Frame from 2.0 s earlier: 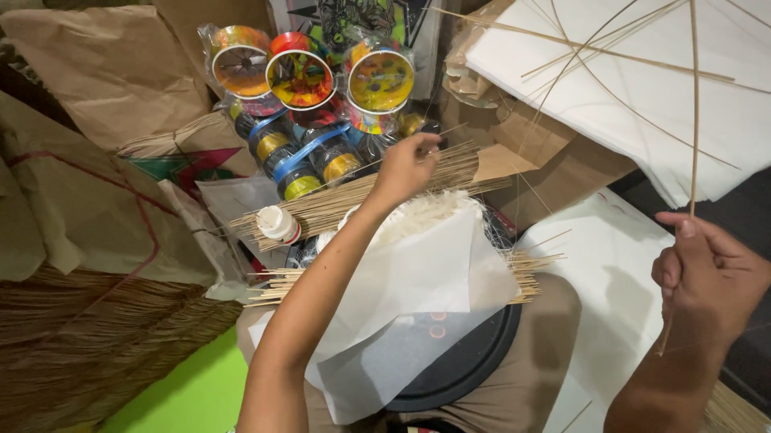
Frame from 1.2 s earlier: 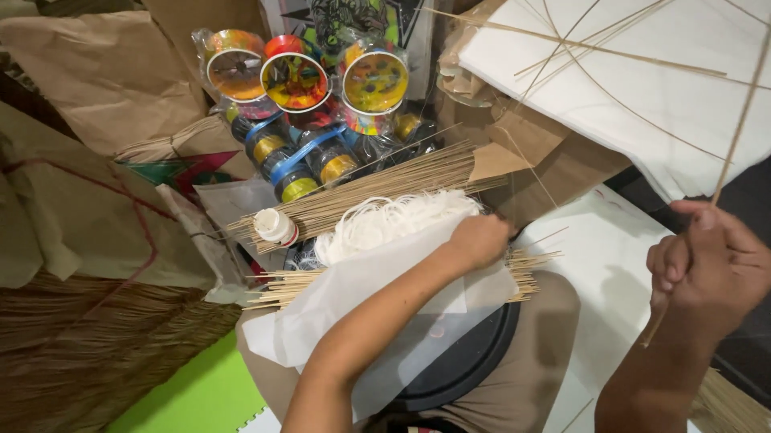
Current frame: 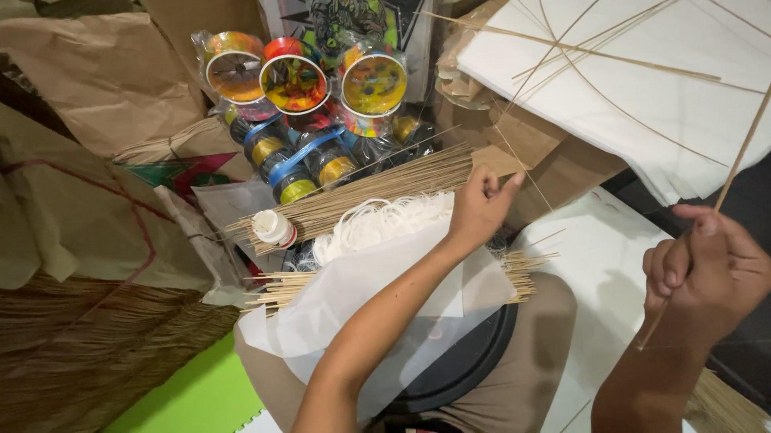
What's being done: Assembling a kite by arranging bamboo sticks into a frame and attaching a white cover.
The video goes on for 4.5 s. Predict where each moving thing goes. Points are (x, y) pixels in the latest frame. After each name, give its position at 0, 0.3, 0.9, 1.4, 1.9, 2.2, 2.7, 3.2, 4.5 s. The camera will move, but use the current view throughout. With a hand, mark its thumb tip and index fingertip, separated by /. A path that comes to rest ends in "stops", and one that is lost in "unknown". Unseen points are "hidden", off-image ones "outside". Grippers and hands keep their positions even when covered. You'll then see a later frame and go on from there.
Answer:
bamboo kite frame: (749, 135) (739, 129) (710, 114) (723, 117) (726, 114) (755, 128) (700, 134) (644, 123) (480, 158)
translucent white cover sheet: (395, 313) (395, 313) (395, 313) (395, 313) (395, 313) (395, 313) (388, 317) (383, 314) (402, 281)
left hand: (518, 183)/(496, 199) (518, 188)/(490, 194) (511, 236)/(516, 233) (504, 250)/(493, 237) (503, 176)/(500, 188) (488, 205)/(483, 205) (419, 314)/(441, 243) (364, 284)/(362, 274) (351, 195)/(344, 175)
right hand: (711, 217)/(683, 212) (703, 213)/(674, 210) (670, 201)/(645, 197) (683, 191)/(656, 191) (685, 195)/(659, 193) (698, 202)/(671, 198) (635, 222)/(617, 221) (596, 218)/(580, 218) (504, 273)/(503, 260)

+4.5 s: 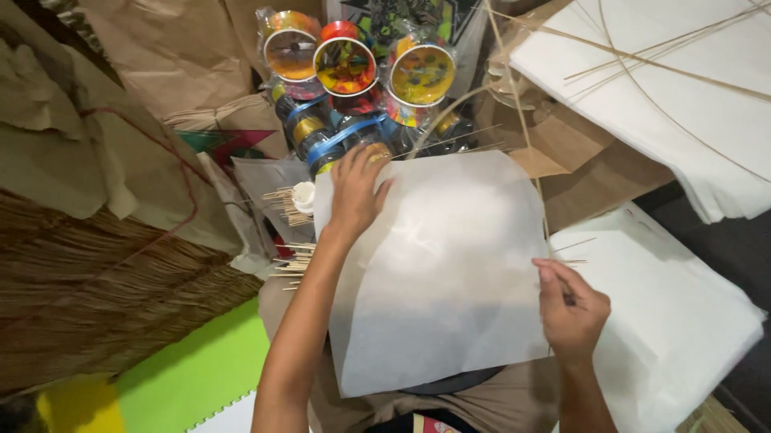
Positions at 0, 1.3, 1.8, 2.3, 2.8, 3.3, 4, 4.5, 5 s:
bamboo kite frame: (530, 156) (433, 260) (432, 262) (428, 258) (428, 255) (423, 257) (415, 248) stops
translucent white cover sheet: (434, 271) (431, 267) (430, 270) (431, 268) (432, 267) (431, 267) (431, 267) (430, 255) (430, 255)
left hand: (392, 182)/(388, 161) (314, 234)/(315, 232) (321, 235)/(311, 230) (327, 237)/(295, 220) (351, 248)/(344, 226) (385, 255)/(376, 222) (394, 261)/(381, 222) (396, 262)/(386, 225) (398, 262)/(387, 224)
right hand: (541, 273)/(540, 260) (472, 299)/(471, 289) (471, 299)/(471, 289) (456, 285)/(457, 277) (451, 279)/(452, 275) (449, 281)/(450, 278) (432, 266)/(432, 260) (429, 262)/(430, 258) (426, 262)/(431, 254)

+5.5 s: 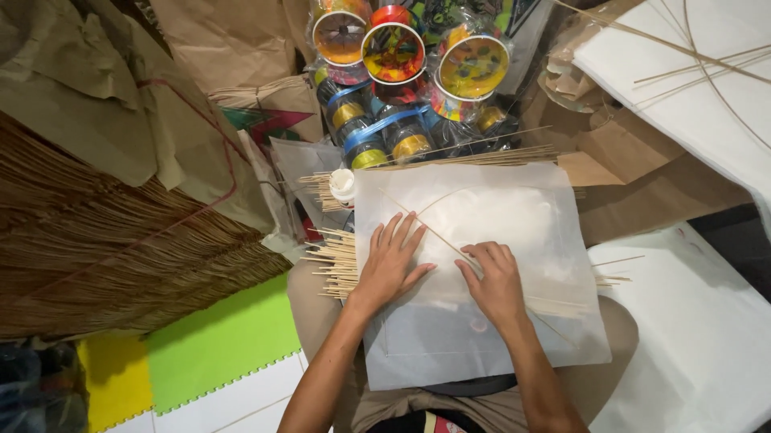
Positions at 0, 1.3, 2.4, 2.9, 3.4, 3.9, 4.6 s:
left hand: (434, 266)/(425, 226) (362, 198)/(342, 174) (362, 200)/(344, 175) (356, 204)/(344, 177) (357, 203)/(342, 175) (366, 216)/(364, 211) (386, 212)/(376, 194)
right hand: (457, 263)/(462, 252) (334, 164)/(335, 159) (348, 176)/(350, 170) (347, 207)/(356, 183) (349, 204)/(356, 176) (425, 219)/(417, 189) (437, 232)/(434, 204)

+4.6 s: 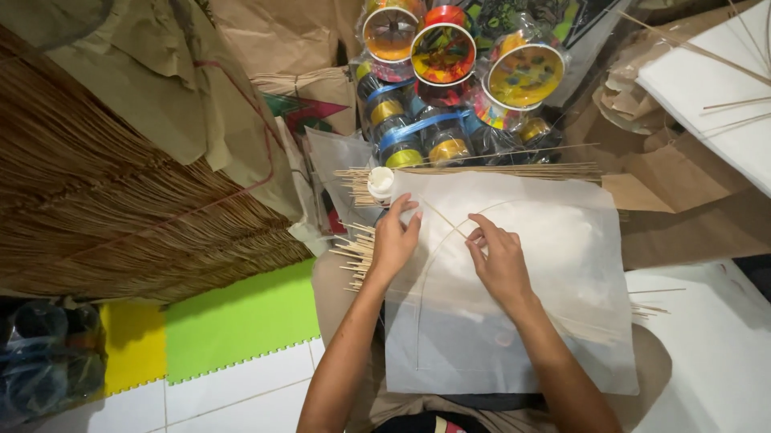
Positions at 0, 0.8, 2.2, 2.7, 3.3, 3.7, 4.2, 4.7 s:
left hand: (418, 217)/(409, 197) (409, 209)/(415, 195) (412, 211)/(416, 195) (412, 208)/(414, 195) (413, 208)/(413, 195) (422, 216)/(416, 195) (431, 220)/(425, 205) (437, 217)/(437, 215)
right hand: (469, 243)/(470, 215) (428, 215)/(420, 199) (434, 220)/(431, 198) (435, 222)/(432, 203) (451, 228)/(449, 210) (444, 217)/(440, 183) (445, 216)/(445, 180) (447, 216)/(451, 182)

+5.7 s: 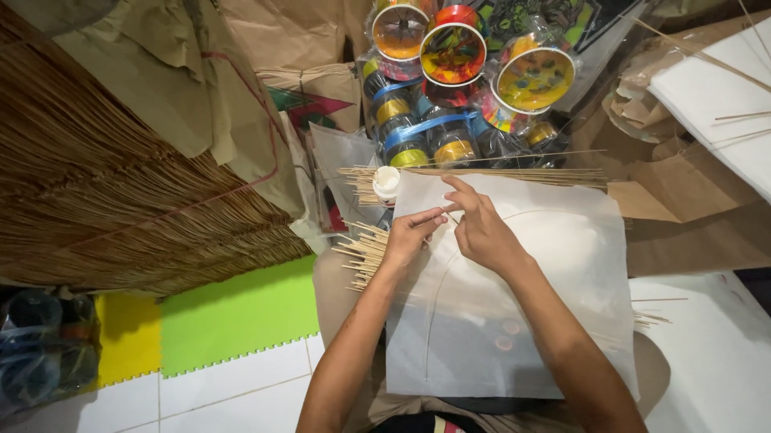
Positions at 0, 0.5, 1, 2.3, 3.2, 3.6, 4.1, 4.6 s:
right hand: (467, 216)/(446, 196) (464, 217)/(444, 197) (465, 218)/(446, 197) (472, 229)/(455, 209) (470, 239)/(459, 205) (461, 233)/(443, 207) (466, 233)/(470, 183) (468, 238)/(463, 194)

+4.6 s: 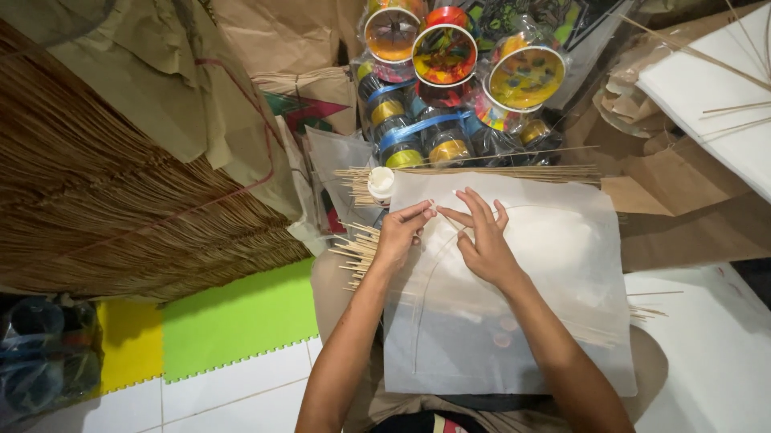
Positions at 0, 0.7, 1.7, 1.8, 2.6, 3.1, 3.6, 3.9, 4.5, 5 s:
right hand: (464, 236)/(458, 193) (470, 239)/(459, 202) (474, 240)/(458, 208) (468, 238)/(452, 205) (467, 238)/(449, 206) (491, 263)/(472, 234) (477, 252)/(458, 222) (479, 248)/(460, 217) (465, 237)/(446, 204) (487, 266)/(467, 232)

